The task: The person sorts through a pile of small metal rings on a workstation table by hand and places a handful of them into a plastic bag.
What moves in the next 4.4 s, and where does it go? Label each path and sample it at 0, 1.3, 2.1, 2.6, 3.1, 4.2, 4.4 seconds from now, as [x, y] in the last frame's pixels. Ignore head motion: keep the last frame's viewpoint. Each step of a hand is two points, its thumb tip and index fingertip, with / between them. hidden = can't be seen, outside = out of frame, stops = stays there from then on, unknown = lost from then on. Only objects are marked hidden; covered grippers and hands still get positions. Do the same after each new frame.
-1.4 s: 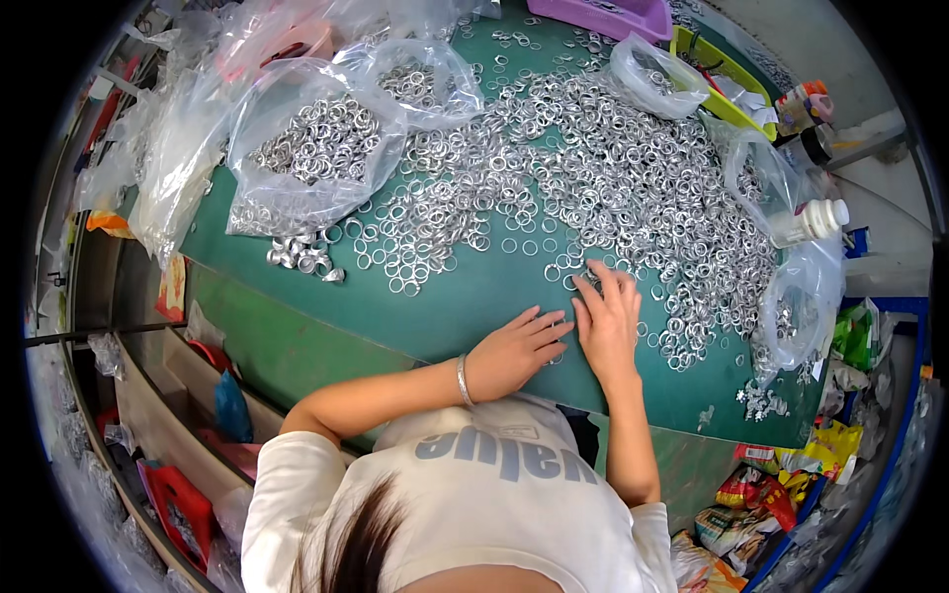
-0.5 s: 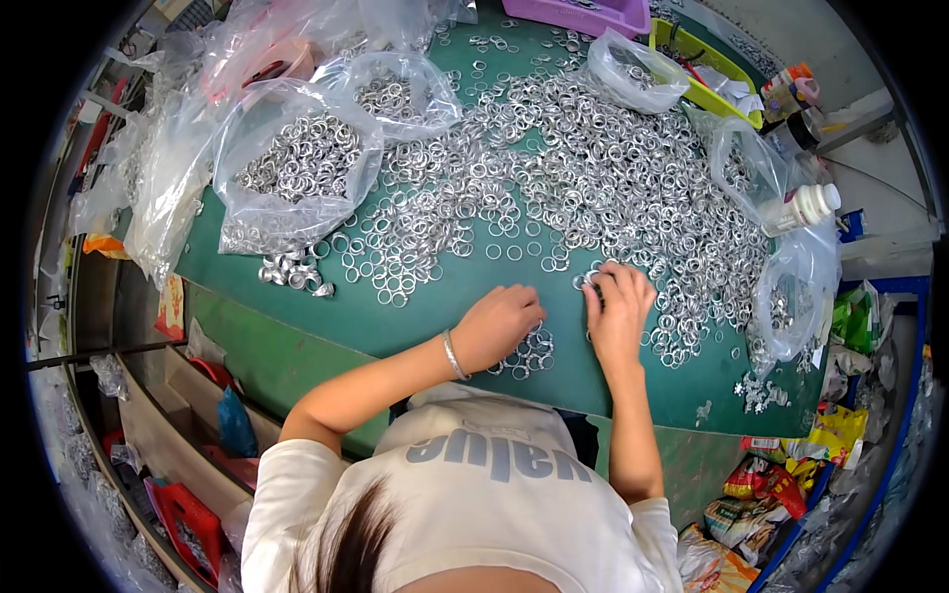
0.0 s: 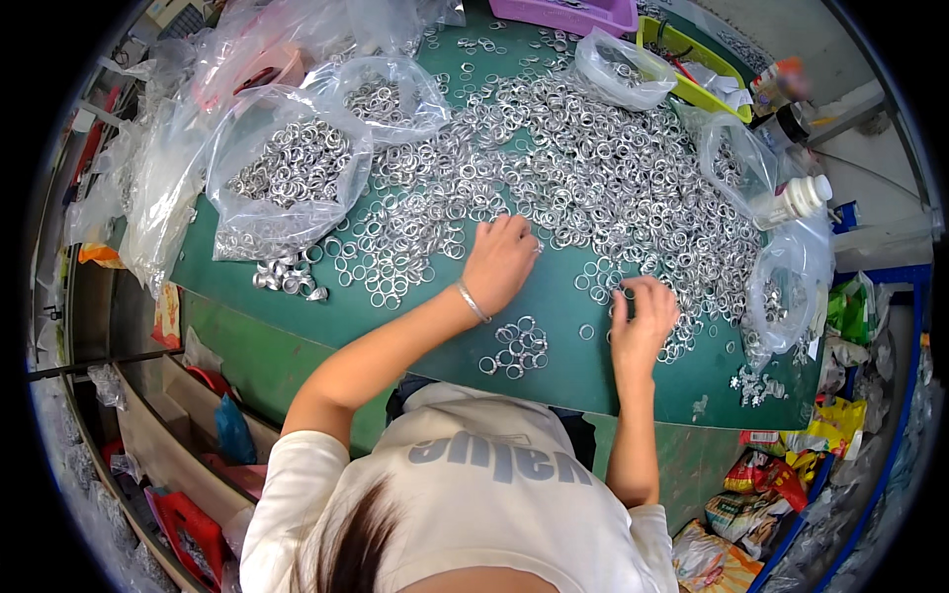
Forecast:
left hand: [534, 258]/[536, 245] [491, 290]/[503, 269] [496, 283]/[497, 273] [575, 310]/[587, 297] [538, 272]/[556, 241] [513, 275]/[521, 261] [518, 324]/[531, 313]
right hand: [615, 295]/[624, 287] [529, 280]/[527, 255] [573, 320]/[579, 296] [576, 246]/[576, 221] [572, 306]/[576, 279] [556, 312]/[557, 306] [560, 315]/[563, 302]

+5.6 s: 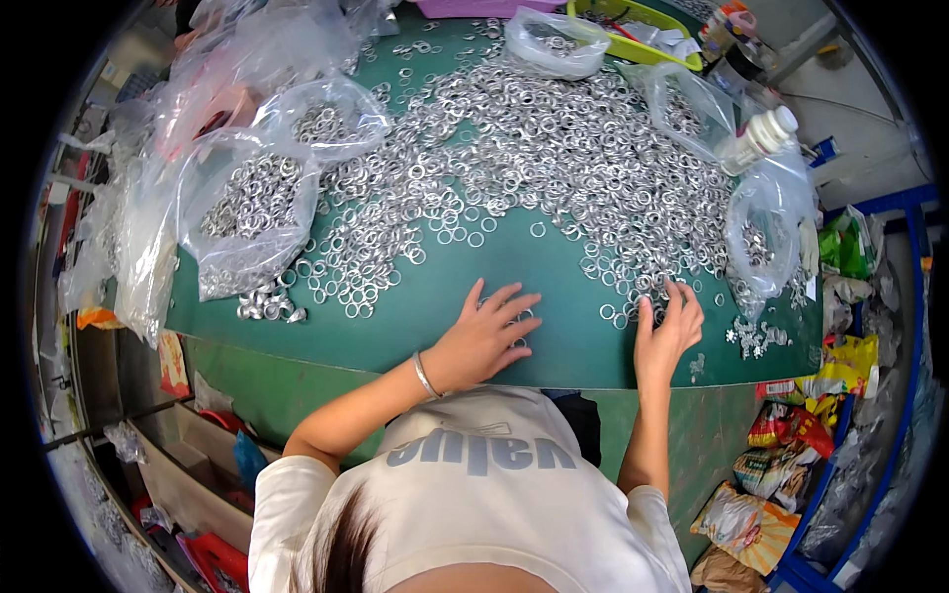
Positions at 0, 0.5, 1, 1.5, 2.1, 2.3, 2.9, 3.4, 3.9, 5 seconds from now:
handful of silver metal rings: [516, 335] [514, 333] [497, 331] stops
left hand: [518, 348]/[535, 322] [511, 340]/[527, 316] [539, 303]/[556, 286] [477, 269]/[489, 246] [470, 260]/[472, 246] [438, 214]/[441, 204] [404, 458]/[412, 427] [471, 344]/[480, 323] [441, 324]/[449, 314] [449, 329]/[456, 317]
right hand: [644, 300]/[667, 281] [510, 239]/[542, 207] [618, 277]/[620, 266] [583, 253]/[589, 244] [564, 296]/[566, 288] [568, 288]/[569, 275] [606, 292]/[608, 276] [594, 288]/[599, 262] [595, 278]/[594, 269] [576, 238]/[585, 244]

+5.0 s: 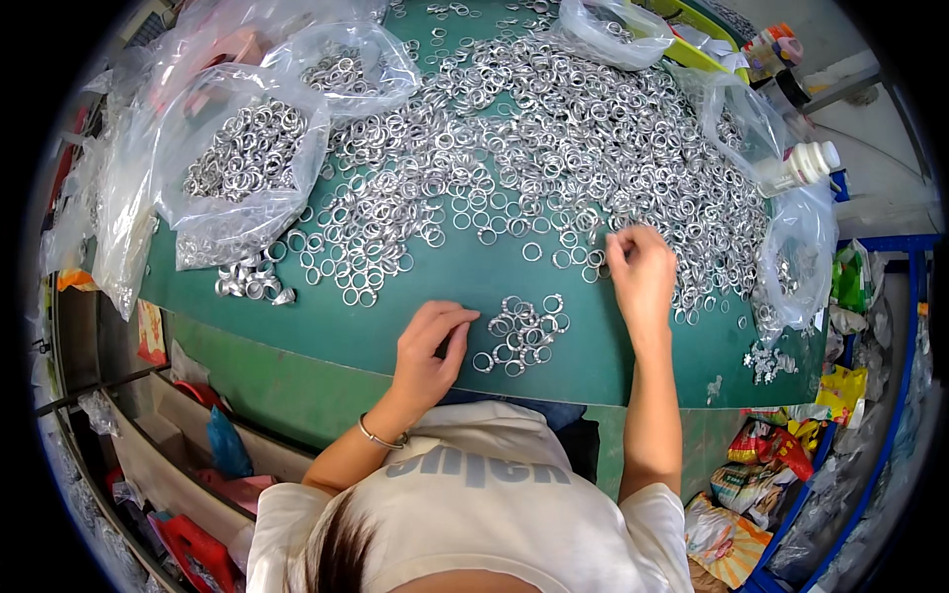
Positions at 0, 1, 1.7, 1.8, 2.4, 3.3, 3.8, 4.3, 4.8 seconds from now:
left hand: [461, 327]/[472, 315] [474, 329]/[484, 316] [479, 331]/[488, 316] [479, 331]/[488, 316] [479, 331]/[487, 314] [492, 337]/[498, 310] [486, 332]/[487, 299] [465, 324]/[456, 291] [452, 325]/[446, 300]
right hand: [611, 239]/[620, 246] [522, 236]/[526, 216] [542, 296]/[544, 281] [540, 285]/[542, 269] [518, 290]/[520, 277] [457, 228]/[463, 221] [459, 218]/[459, 211] [448, 270]/[443, 259] [461, 259]/[459, 254]

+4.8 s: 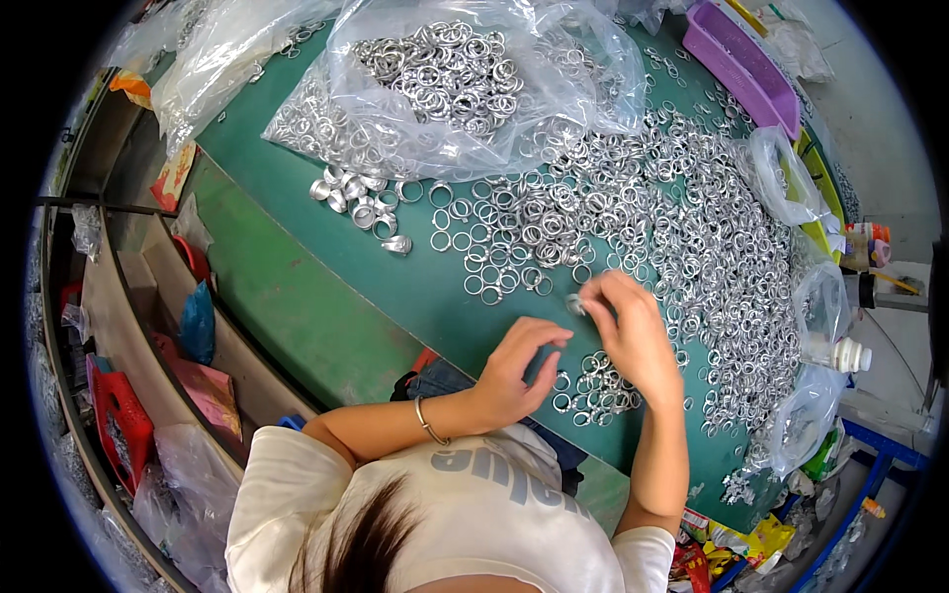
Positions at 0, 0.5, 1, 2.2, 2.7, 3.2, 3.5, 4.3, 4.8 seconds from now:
left hand: [548, 355]/[564, 335] [560, 368]/[576, 362] [557, 371]/[577, 366] [538, 370]/[566, 376] [541, 372]/[570, 379] outside [186, 498]/[186, 538] [560, 365]/[589, 335] [576, 352]/[617, 321]
right hand: [589, 304]/[591, 298] [553, 297]/[556, 274] [604, 302]/[605, 289] [532, 286]/[530, 283] [550, 290]/[549, 274] [570, 325]/[570, 319] [503, 303]/[503, 280] [639, 373]/[641, 350] [629, 381]/[631, 357]

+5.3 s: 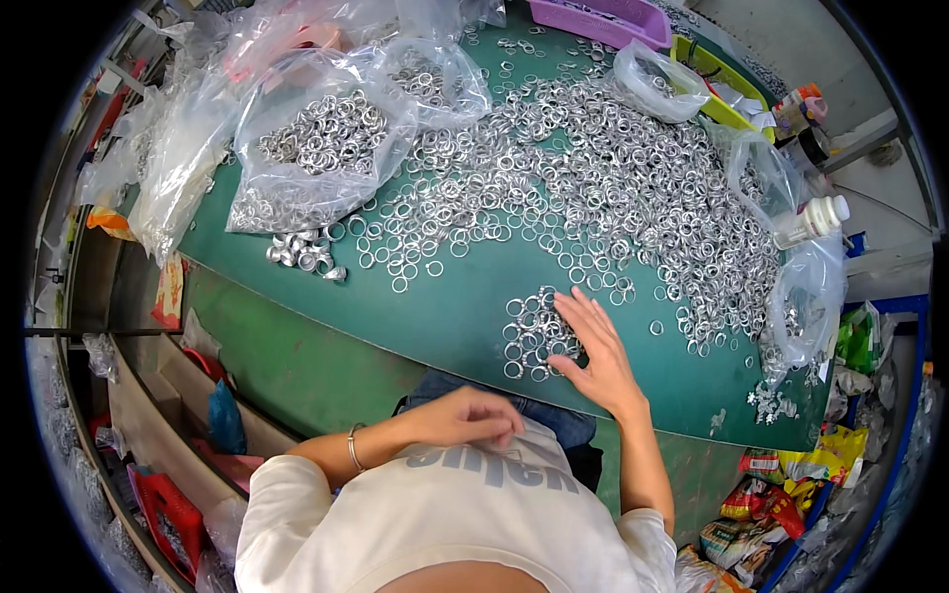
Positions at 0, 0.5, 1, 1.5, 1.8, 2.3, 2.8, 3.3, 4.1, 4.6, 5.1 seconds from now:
handful of silver metal rings: [540, 335] [527, 352] [509, 367] [506, 400] [487, 399] [473, 408] [446, 394] [451, 417] [298, 139] hidden hidden
left hand: [503, 414]/[521, 416] [505, 350]/[554, 376] [492, 358]/[519, 372] [503, 354]/[548, 383] [501, 364]/[529, 378] [494, 385]/[509, 403] [459, 368]/[477, 380] [474, 385]/[494, 401] [275, 112]/[282, 113] [603, 202]/[616, 165] [532, 273]/[569, 257]
right hand: [551, 360]/[561, 307] [525, 417]/[541, 370] [492, 413]/[486, 371] [503, 347]/[502, 305] [498, 430]/[486, 399] [543, 428]/[540, 424] [527, 421]/[526, 406] [543, 431]/[547, 427] [593, 367]/[596, 354] [581, 307]/[610, 264] [640, 330]/[643, 314]

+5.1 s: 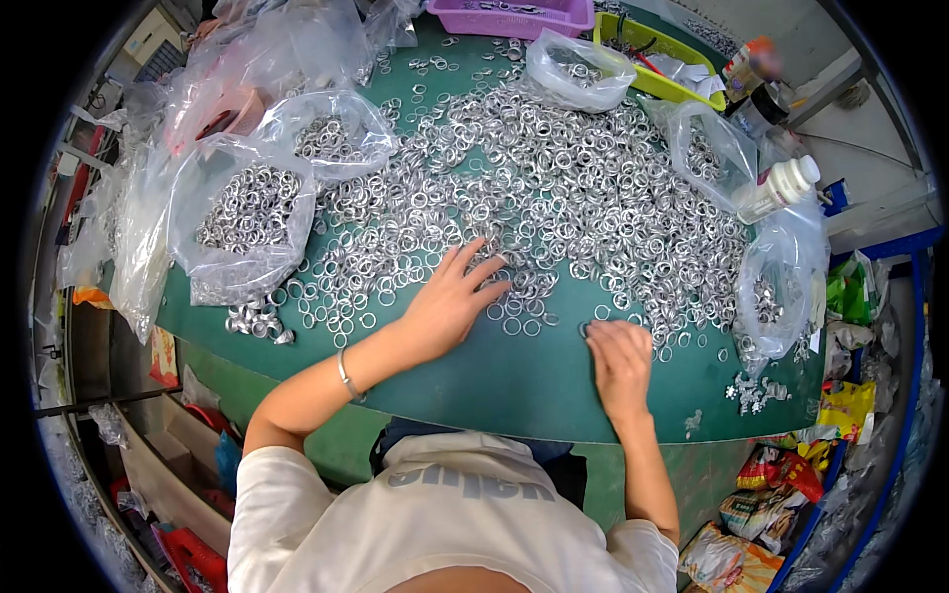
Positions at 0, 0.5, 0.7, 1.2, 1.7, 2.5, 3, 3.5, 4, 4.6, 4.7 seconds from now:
silver metal ring: [587, 329] [581, 325] [585, 347] [577, 361] [557, 382] stops
silver metal ring: hidden hidden hidden hidden hidden hidden hidden [543, 317] [564, 355] [568, 371] [568, 371]
left hand: [470, 303]/[505, 280] [498, 354]/[514, 335] [507, 386]/[519, 370] [521, 379]/[534, 361] [539, 391]/[561, 357] [478, 323]/[494, 300] [405, 324]/[417, 307] [440, 359]/[460, 340] [483, 366]/[515, 344] [501, 379]/[525, 362] [471, 347]/[488, 334]
right hand: [593, 342]/[593, 327] [596, 346]/[600, 336] [584, 359]/[589, 348] [630, 358]/[636, 353] [555, 383]/[559, 373] [614, 316]/[623, 306] [511, 364]/[506, 343] [545, 282]/[545, 272] [565, 364]/[567, 355] [626, 363]/[642, 337] [610, 362]/[635, 329]

